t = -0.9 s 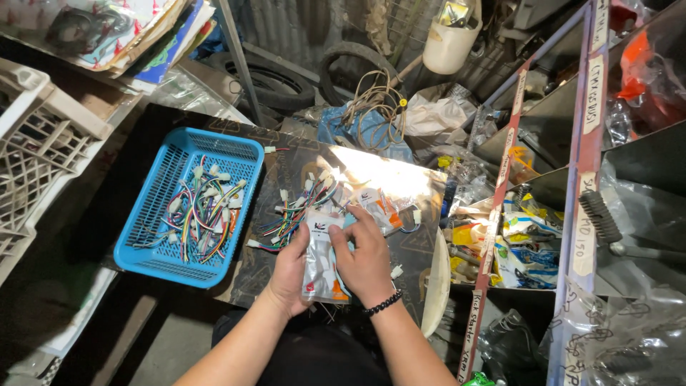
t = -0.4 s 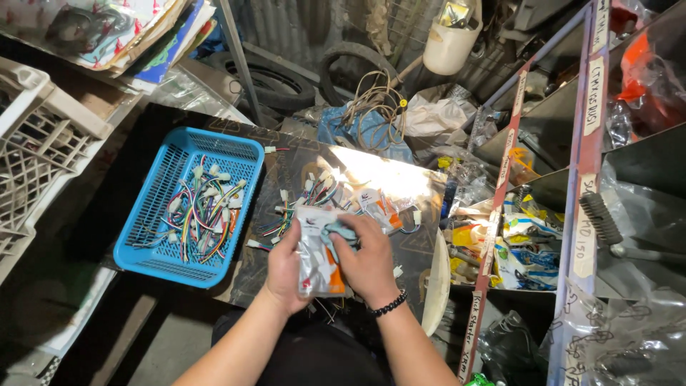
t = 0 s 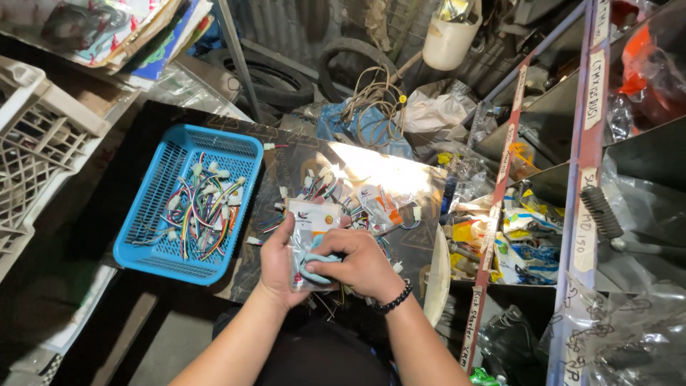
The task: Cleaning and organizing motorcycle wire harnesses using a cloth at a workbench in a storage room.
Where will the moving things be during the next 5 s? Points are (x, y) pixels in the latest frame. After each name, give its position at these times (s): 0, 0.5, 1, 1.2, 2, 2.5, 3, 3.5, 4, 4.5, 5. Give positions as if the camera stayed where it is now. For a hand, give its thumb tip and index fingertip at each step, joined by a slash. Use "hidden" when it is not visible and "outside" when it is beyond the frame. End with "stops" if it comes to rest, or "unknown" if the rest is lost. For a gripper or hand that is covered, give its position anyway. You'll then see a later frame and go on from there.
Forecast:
clear plastic parts packet with white and orange label: (312, 246) (314, 256) (315, 260) (315, 254) (320, 254) (320, 255) (321, 258) (310, 251) (316, 255) stops
light blue cloth: (316, 264) (318, 250) (330, 252) (331, 246) (318, 249) (338, 239) (334, 229) (317, 259) (327, 245) (328, 241) (312, 258)
left hand: (282, 203)/(329, 207) (286, 215)/(333, 216) (306, 225)/(338, 225) (294, 218)/(335, 213) (287, 209)/(337, 211) (287, 207)/(336, 209) (291, 213)/(344, 217) (277, 206)/(328, 201) (278, 208)/(328, 212) (283, 210)/(333, 207) (285, 213)/(328, 211)
right hand: (312, 268)/(314, 261) (307, 245)/(313, 240) (328, 237)/(334, 234) (335, 224)/(337, 216) (322, 258)/(320, 246) (340, 258)/(338, 251) (333, 245)/(332, 241) (324, 267)/(320, 264) (330, 255)/(326, 252) (329, 253)/(326, 248) (316, 268)/(316, 263)

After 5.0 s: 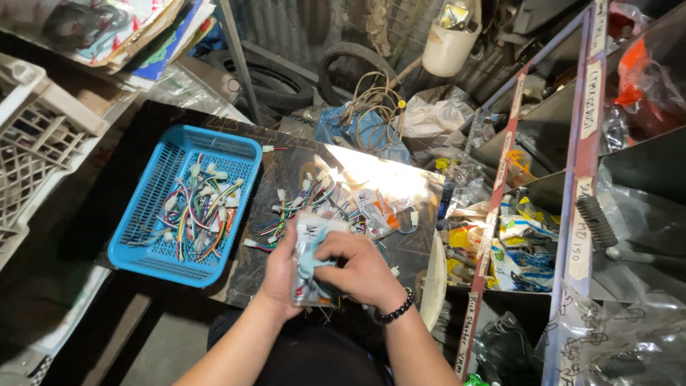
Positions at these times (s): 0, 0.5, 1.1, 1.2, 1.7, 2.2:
light blue cloth: (312, 261) (322, 252) (321, 245) (318, 267) (328, 249) (316, 223)
right hand: (315, 271)/(315, 266) (327, 264)/(326, 261) (323, 260)/(320, 257) (325, 273)/(323, 271) (333, 259)/(333, 253) (312, 250)/(310, 225)

